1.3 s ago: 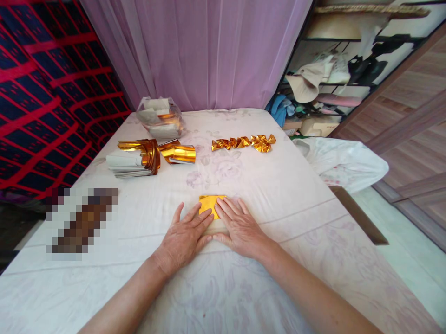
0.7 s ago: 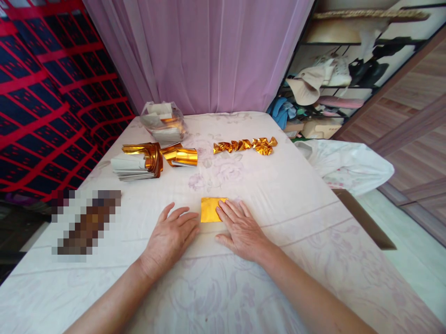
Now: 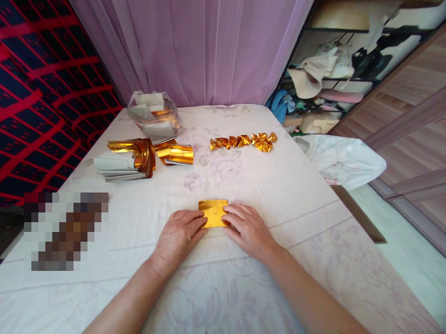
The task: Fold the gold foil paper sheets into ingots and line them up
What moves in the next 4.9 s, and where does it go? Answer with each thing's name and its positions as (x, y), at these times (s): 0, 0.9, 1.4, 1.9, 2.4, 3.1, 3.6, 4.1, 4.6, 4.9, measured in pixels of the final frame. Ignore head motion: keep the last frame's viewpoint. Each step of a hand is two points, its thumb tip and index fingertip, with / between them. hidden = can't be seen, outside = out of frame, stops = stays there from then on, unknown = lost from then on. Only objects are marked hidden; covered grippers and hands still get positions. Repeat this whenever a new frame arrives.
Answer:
left hand: (206, 228)/(207, 221) (200, 219)/(201, 219) (201, 219)/(204, 216) (214, 236)/(217, 222) (219, 243)/(218, 223) (219, 242)/(216, 222) (219, 241)/(215, 223) (220, 242)/(216, 222) (218, 242)/(216, 223) (221, 243)/(220, 222)
right hand: (226, 225)/(222, 220) (229, 216)/(227, 218) (225, 210)/(228, 216) (225, 211)/(228, 216) (225, 211)/(229, 216) (226, 213)/(229, 217) (225, 212)/(229, 217) (224, 214)/(223, 214) (225, 215)/(225, 213) (228, 214)/(226, 212)

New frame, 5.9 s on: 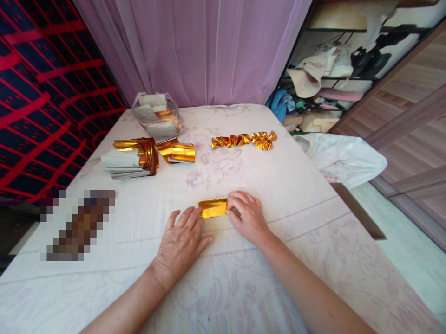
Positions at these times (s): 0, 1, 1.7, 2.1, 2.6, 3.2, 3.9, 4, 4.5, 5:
gold foil paper sheet: (213, 208) (214, 208) (214, 209) (214, 213) (215, 222) (216, 216) (215, 208) stops
left hand: (208, 233)/(205, 219) (200, 216)/(198, 208) (198, 216)/(199, 217) (196, 219)/(197, 221) (199, 221)/(199, 202) (216, 238)/(218, 220) (208, 230)/(216, 213) (208, 230)/(216, 214) (214, 236)/(216, 217) (227, 253)/(224, 223)
right hand: (230, 210)/(227, 210) (227, 212)/(227, 203) (230, 213)/(229, 209) (227, 215)/(226, 214) (228, 209)/(225, 209) (233, 206)/(229, 204) (228, 218)/(224, 219) (228, 216)/(225, 217) (226, 213)/(229, 216) (226, 212)/(230, 217)

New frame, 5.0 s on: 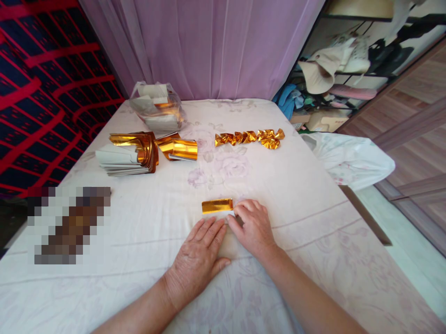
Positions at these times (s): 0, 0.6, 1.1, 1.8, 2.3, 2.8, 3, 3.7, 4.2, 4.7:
left hand: (230, 259)/(228, 227) (230, 258)/(228, 225) (229, 257)/(229, 225) (228, 257)/(228, 225) (228, 256)/(228, 224) (229, 256)/(228, 224) (229, 255)/(229, 224) (228, 256)/(227, 225) (220, 254)/(218, 225) (211, 257)/(208, 227)
right hand: (230, 215)/(234, 219) (230, 214)/(234, 218) (231, 214)/(234, 218) (230, 214)/(234, 218) (231, 212)/(234, 209) (230, 214)/(231, 214) stops

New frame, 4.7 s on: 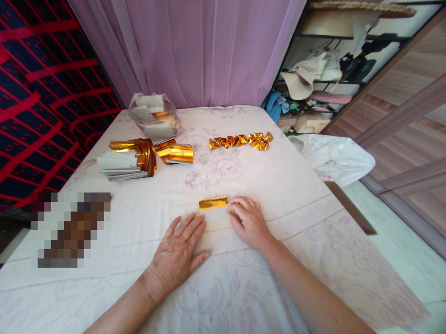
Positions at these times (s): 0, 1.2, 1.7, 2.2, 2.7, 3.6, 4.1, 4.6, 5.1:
left hand: (209, 252)/(206, 225) (213, 246)/(211, 223) (209, 246)/(209, 223) (206, 235)/(208, 223) (204, 233)/(206, 222) (203, 233)/(208, 218) (204, 234)/(204, 215) (202, 234)/(207, 229) (211, 240)/(212, 229)
right hand: (232, 213)/(227, 212) (229, 239)/(223, 215) (232, 241)/(224, 219) (236, 206)/(227, 204) (234, 210)/(229, 210) (230, 210)/(226, 205) (229, 212)/(225, 206) (229, 209)/(225, 205) (231, 207)/(228, 200)

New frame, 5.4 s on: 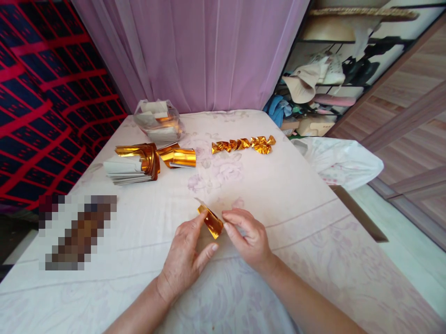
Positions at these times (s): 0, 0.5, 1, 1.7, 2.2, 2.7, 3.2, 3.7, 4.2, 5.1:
left hand: (216, 245)/(209, 213) (201, 225)/(206, 215) (202, 230)/(198, 207) (220, 248)/(220, 226) (218, 242)/(217, 224) (215, 242)/(216, 226) (205, 234)/(208, 231) (202, 227)/(207, 219) (219, 249)/(220, 228) (222, 252)/(219, 227)
right hand: (227, 224)/(221, 219) (227, 226)/(218, 217) (227, 218)/(234, 229) (240, 226)/(229, 210) (235, 234)/(223, 221) (229, 234)/(221, 230) (228, 225)/(223, 227) (226, 217)/(225, 220) stops

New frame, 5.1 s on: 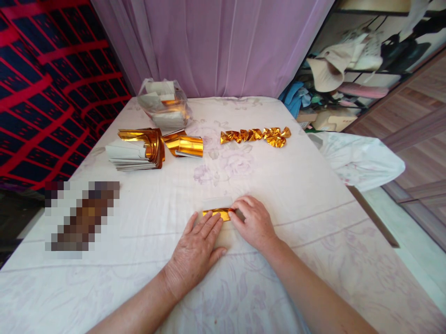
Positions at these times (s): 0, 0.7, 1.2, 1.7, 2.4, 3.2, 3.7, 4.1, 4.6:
gold foil paper sheet: (217, 212) (217, 211) (219, 210) (219, 210) (217, 210) (218, 214) (219, 214) (221, 215) (223, 226)
left hand: (226, 247)/(224, 221) (225, 247)/(224, 220) (225, 246)/(223, 220) (226, 246)/(224, 220) (226, 246)/(225, 220) (206, 242)/(209, 223) (203, 236)/(211, 222) (208, 238)/(215, 225) (224, 248)/(226, 238)
right hand: (232, 210)/(231, 212) (233, 213)/(231, 214) (231, 216)/(232, 213) (244, 211)/(236, 211) (226, 242)/(221, 214) (226, 238)/(222, 212) (214, 244)/(212, 216) (234, 235)/(233, 211) (231, 238)/(228, 214)

